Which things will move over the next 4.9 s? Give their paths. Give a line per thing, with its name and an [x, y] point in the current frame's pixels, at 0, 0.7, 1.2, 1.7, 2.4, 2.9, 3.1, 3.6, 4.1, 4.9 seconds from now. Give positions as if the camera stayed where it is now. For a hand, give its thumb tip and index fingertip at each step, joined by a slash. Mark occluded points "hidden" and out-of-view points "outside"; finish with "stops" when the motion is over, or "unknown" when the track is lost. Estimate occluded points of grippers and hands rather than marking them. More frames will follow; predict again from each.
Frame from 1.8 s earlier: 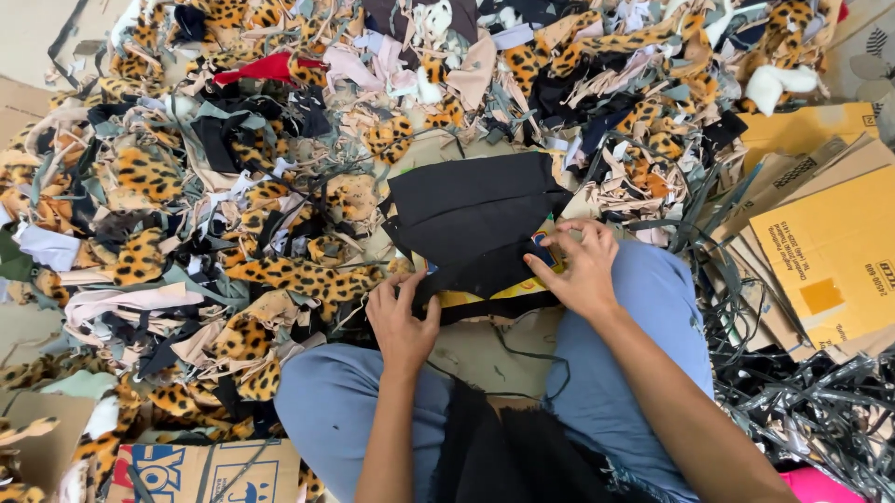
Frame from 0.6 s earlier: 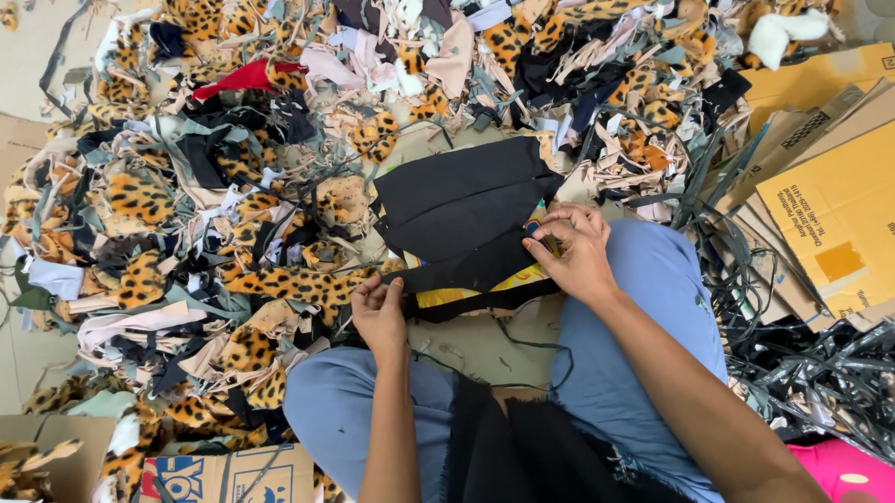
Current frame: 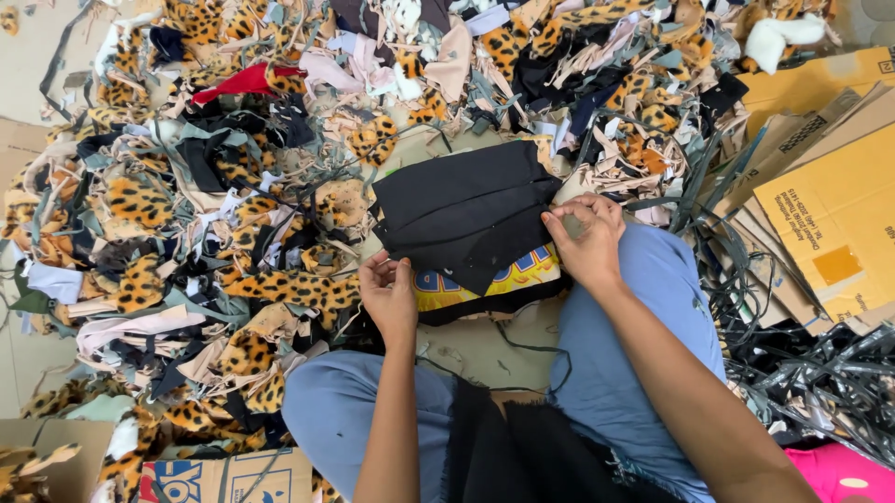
pointed black fabric piece: [473, 254] [498, 261] [498, 261] [498, 261] [498, 261] [498, 261] [498, 261] [498, 261] [498, 261] hidden
wide black fabric piece: hidden hidden hidden [228, 305] [226, 296] [148, 268] [196, 306] [267, 314] [297, 362] [481, 285]
left hand: [407, 261]/[389, 256] [323, 302]/[318, 295] [231, 357]/[220, 345] [263, 320]/[252, 325] [241, 315]/[248, 305] [218, 316]/[242, 309] [197, 329]/[226, 301] [243, 309]/[244, 305] [277, 330]/[289, 305] [459, 281]/[449, 270]
right hand: [543, 217]/[555, 217] [480, 298]/[469, 257] [355, 354]/[337, 343] [274, 314]/[261, 290] [203, 261]/[200, 254] [149, 273]/[176, 275] [229, 321]/[242, 301] [307, 279]/[301, 268] [319, 362]/[280, 344] [528, 258]/[536, 262]

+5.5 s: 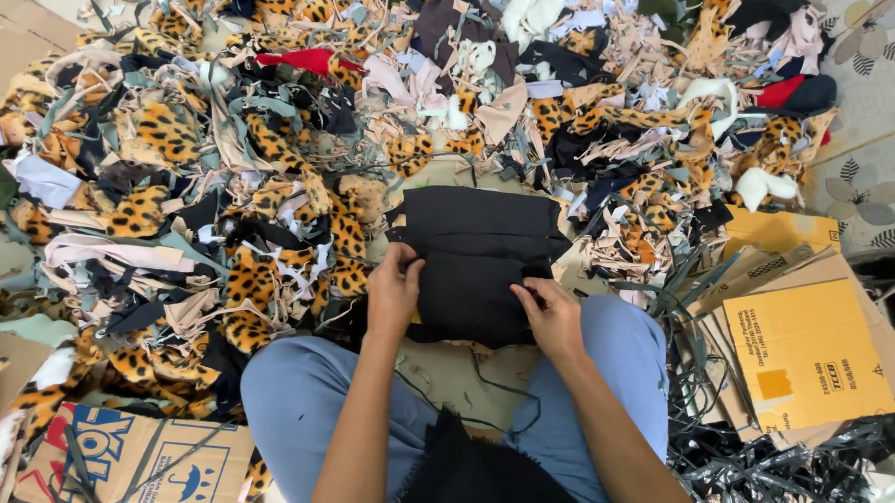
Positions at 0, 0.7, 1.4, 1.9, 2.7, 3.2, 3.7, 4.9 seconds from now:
navy blue fabric piece: hidden hidden hidden [271, 292] [324, 288] [304, 314] [314, 301] [527, 261]
left hand: [420, 262]/[413, 258] [431, 286]/[424, 275] [343, 338]/[342, 315] [268, 293]/[231, 282] [228, 317]/[224, 301] [200, 328]/[263, 317] [301, 309]/[305, 309] [554, 314]/[568, 311]
right hand: [516, 286]/[524, 284] [462, 274]/[470, 237] [451, 247]/[462, 219] [379, 310]/[379, 299] [308, 278]/[302, 271] [294, 306]/[284, 289] [312, 321]/[291, 268] [564, 283]/[572, 269]

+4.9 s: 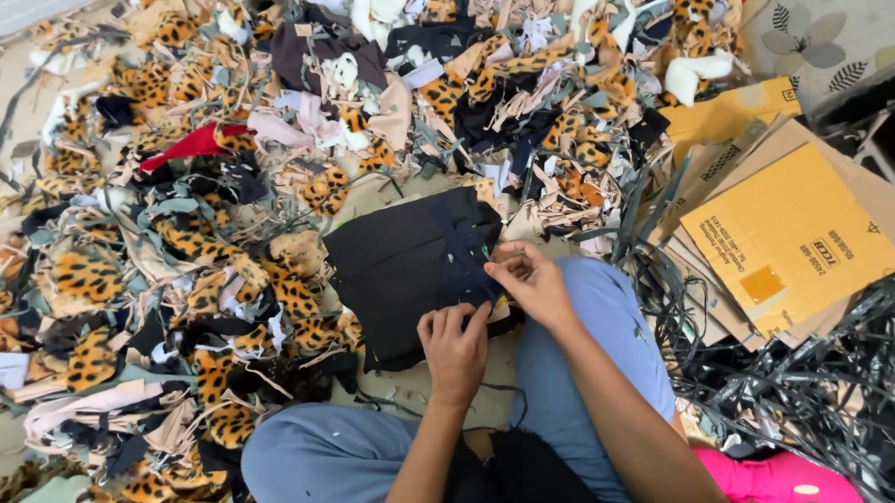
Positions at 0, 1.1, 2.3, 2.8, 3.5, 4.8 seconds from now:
navy blue fabric piece: [466, 254] [468, 285] [471, 282] [488, 280] stops
left hand: [481, 312]/[491, 305] [447, 274]/[439, 236] [470, 283]/[468, 269] [413, 279]/[407, 260] [409, 285]/[401, 266] [243, 392]/[191, 396]
right hand: [494, 271]/[500, 253] [483, 269]/[490, 242] [473, 256]/[497, 215] [411, 261]/[408, 229] [414, 265]/[405, 237] [239, 404]/[251, 359]

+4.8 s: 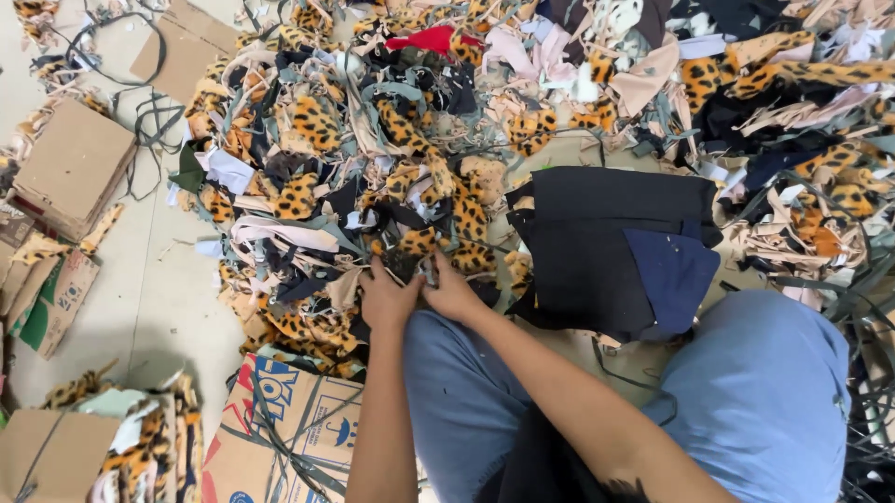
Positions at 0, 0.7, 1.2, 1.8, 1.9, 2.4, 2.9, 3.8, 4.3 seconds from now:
bunch of black and pale pink scraps: [406, 263] [221, 245] [402, 252] [357, 240] [352, 244] [528, 208] [669, 206] [660, 198] [693, 211]
left hand: [420, 276]/[375, 260] [249, 240]/[216, 242] [417, 263]/[374, 236] [354, 251]/[343, 248] [361, 246]/[349, 244] [508, 244]/[497, 223] [669, 141]/[684, 156] [641, 232]/[636, 169] [665, 214]/[690, 190]
right hand: [424, 285]/[437, 251] [445, 263]/[439, 262] [421, 241]/[434, 237] [341, 211]/[343, 248] [324, 226]/[332, 251] [531, 221]/[517, 187] [694, 222]/[682, 184] [677, 222]/[709, 207] [720, 229]/[754, 192]

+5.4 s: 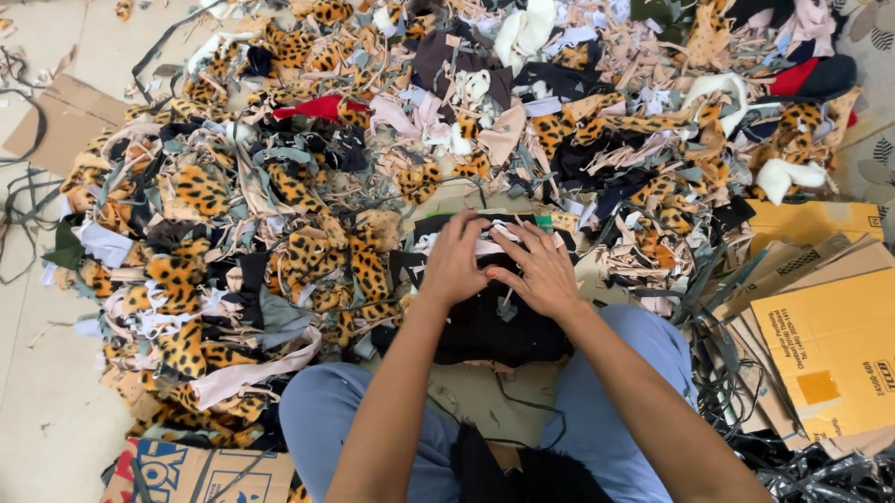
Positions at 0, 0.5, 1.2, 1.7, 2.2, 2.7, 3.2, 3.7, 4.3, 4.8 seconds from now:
bunch of black and pale pink scraps: [492, 249] [471, 257] [476, 268] [477, 264] [472, 265] [487, 254] [491, 255] [502, 256] [515, 251] [515, 251]
bunch of beige and orange scraps: [653, 251] [653, 251] [653, 251] [653, 251] [653, 251] [653, 251] [653, 251] [653, 251] [653, 251] [614, 245]
left hand: [498, 272]/[489, 223] [444, 292]/[426, 255] [466, 272]/[479, 285] [491, 291]/[474, 292] [463, 265]/[436, 250] [474, 259]/[474, 234] [497, 258]/[481, 230] [498, 251]/[484, 229] [564, 239]/[553, 233] [630, 211]/[640, 209]
right hand: [489, 272]/[493, 232] [479, 283]/[490, 235] [503, 250]/[491, 236] [483, 283]/[491, 238] [480, 291]/[486, 240] [485, 297]/[490, 240] [481, 293]/[492, 242] [500, 301]/[508, 246] [563, 254]/[563, 243] [682, 232]/[685, 223]

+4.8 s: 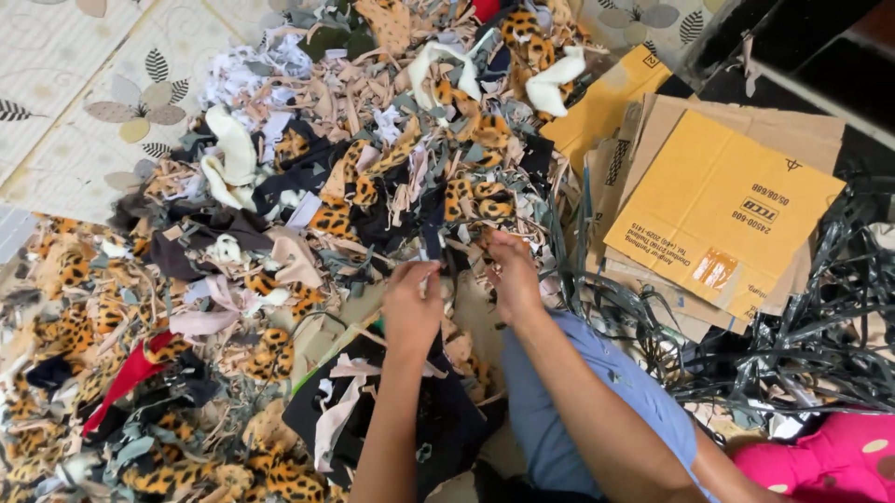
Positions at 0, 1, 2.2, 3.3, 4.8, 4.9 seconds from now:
bunch of beige and orange scraps: [475, 258] [491, 261] [390, 364] [390, 437] [391, 453] [391, 453]
left hand: [432, 274]/[439, 266] [472, 268]/[467, 253] [380, 397]/[363, 362] [382, 473]/[374, 460] outside/[355, 461] [408, 486]/[379, 453]
right hand: [495, 246]/[495, 231] [508, 253]/[509, 235] [454, 344]/[441, 322] [411, 418]/[402, 397] [445, 354]/[424, 339] [479, 315]/[469, 291]

